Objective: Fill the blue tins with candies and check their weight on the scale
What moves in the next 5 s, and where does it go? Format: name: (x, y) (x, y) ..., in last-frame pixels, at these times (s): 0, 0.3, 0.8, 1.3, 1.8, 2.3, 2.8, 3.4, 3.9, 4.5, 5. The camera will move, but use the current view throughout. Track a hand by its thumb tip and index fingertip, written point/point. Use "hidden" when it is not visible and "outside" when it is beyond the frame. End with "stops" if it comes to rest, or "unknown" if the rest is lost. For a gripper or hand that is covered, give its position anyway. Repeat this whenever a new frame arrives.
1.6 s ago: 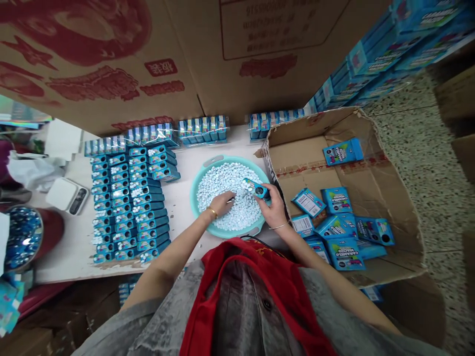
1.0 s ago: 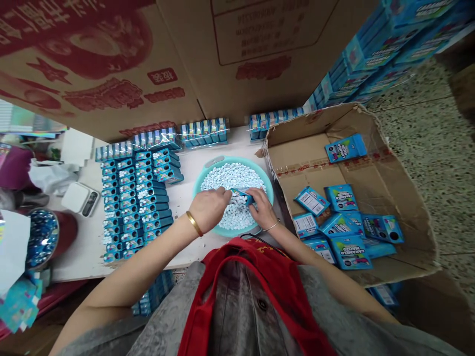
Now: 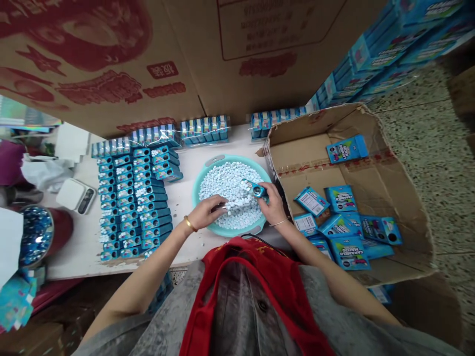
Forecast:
metal scoop: (232, 205) (235, 197) (228, 191) (235, 209) (239, 204) (227, 193) (167, 177) (222, 217) (239, 196) (231, 199) (225, 185)
blue candy tin: (254, 189) (243, 197) (255, 189) (255, 189) (247, 200) (232, 198) (171, 183) stops
blue candy tin: (312, 201) (312, 201) (312, 201) (312, 201) (312, 201) (312, 201) (298, 185) (298, 199) (267, 209) (249, 196) (249, 195)
left hand: (227, 210)/(229, 204) (228, 205)/(229, 203) (222, 198)/(224, 197) (229, 215)/(230, 208) (227, 211)/(226, 211) (217, 206)/(217, 194) (166, 188)/(164, 182) (216, 222)/(217, 220) (241, 201)/(242, 196) (224, 206)/(225, 200) (214, 192)/(215, 189)
right hand: (260, 197)/(257, 186) (253, 205)/(246, 193) (260, 197)/(259, 186) (259, 196)/(259, 186) (253, 207)/(247, 196) (276, 198)/(286, 179) (291, 194)/(305, 180) (309, 195)/(290, 186) (266, 211)/(270, 202) (252, 203)/(251, 191) (253, 202)/(251, 192)

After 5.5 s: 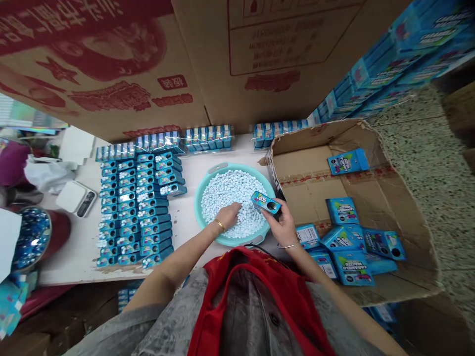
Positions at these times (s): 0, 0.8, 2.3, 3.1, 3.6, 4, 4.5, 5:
blue candy tin: (266, 204) (254, 208) (245, 206) (257, 195) (253, 201) (249, 208) (251, 206) (253, 204)
left hand: (236, 216)/(242, 208) (234, 214)/(244, 200) (226, 215)/(230, 211) (234, 219)/(241, 212) (225, 220)/(228, 214) (238, 214)/(239, 213) (225, 216)/(229, 213) (228, 223)/(231, 215)
right hand: (263, 213)/(268, 201) (256, 215)/(249, 203) (254, 213)/(247, 202) (258, 202)/(262, 192) (258, 207)/(255, 196) (253, 214)/(247, 203) (251, 212)/(252, 202) (256, 210)/(253, 199)

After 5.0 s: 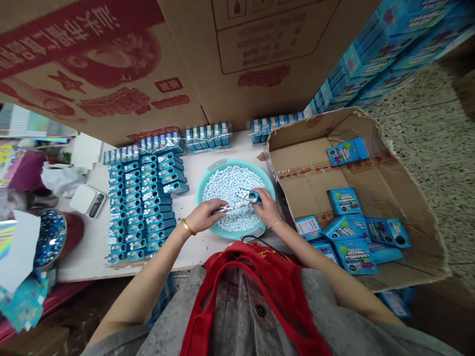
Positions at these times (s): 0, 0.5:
metal scoop: (232, 207) (230, 196)
left hand: (226, 214)/(229, 207) (227, 208)/(225, 198)

